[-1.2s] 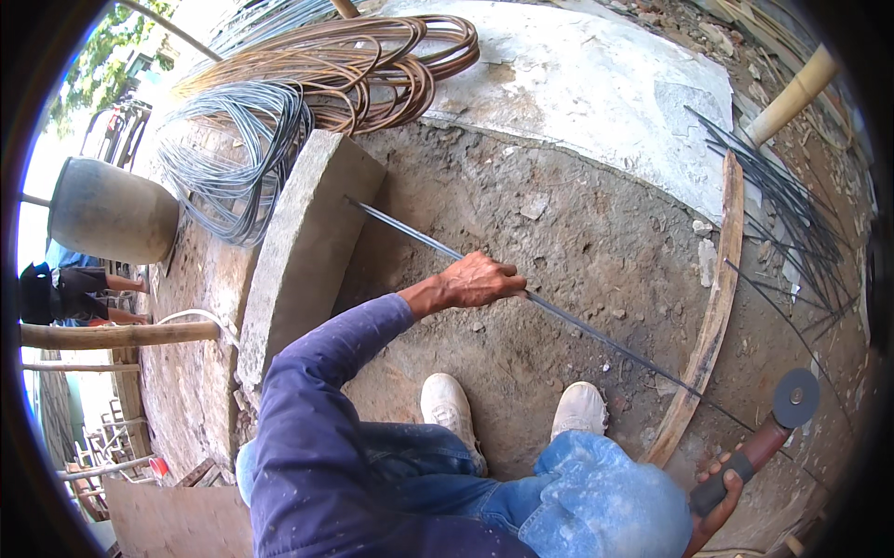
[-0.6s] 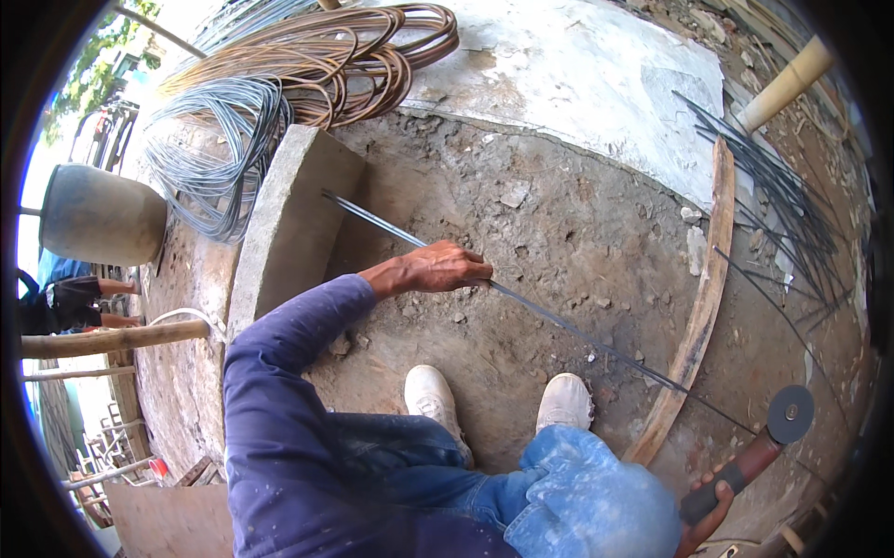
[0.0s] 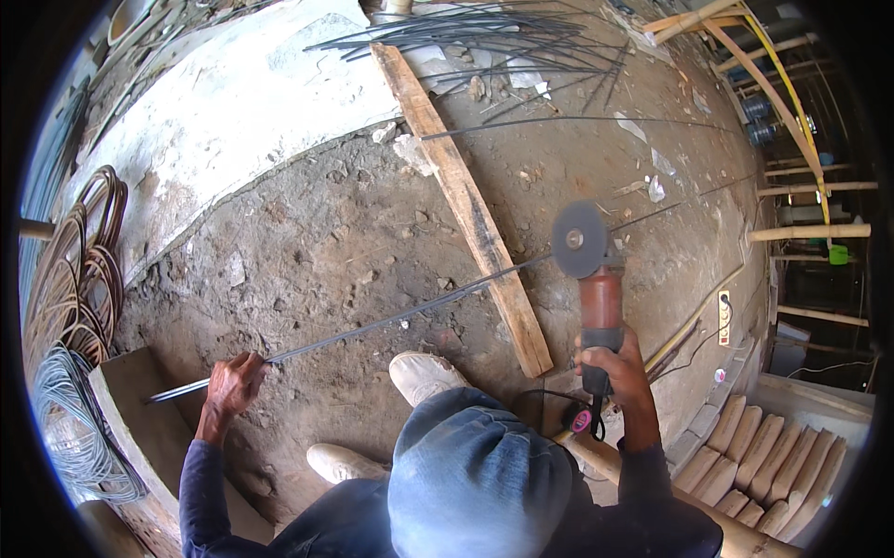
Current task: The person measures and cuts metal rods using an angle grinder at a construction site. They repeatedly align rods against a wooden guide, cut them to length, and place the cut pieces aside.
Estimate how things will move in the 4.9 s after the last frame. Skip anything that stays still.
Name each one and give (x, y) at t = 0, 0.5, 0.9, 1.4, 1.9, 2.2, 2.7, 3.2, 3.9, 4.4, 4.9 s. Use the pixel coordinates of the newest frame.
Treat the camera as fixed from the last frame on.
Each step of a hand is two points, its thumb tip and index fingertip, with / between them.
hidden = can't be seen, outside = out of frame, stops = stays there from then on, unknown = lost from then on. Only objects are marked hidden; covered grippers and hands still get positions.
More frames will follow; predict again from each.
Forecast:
red angle grinder: (601, 294) (545, 327) (543, 322) (541, 322) (541, 314) (542, 315) (543, 312) stops
pair of thin metal rods: (366, 329) (356, 324) (354, 325) (349, 329) (346, 330) stops
right hand: (585, 352)/(588, 328) (544, 376)/(548, 352) (543, 371)/(546, 345) (542, 369)/(544, 344) (540, 361)/(543, 339) (543, 363)/(547, 341) (543, 360)/(546, 338) stops

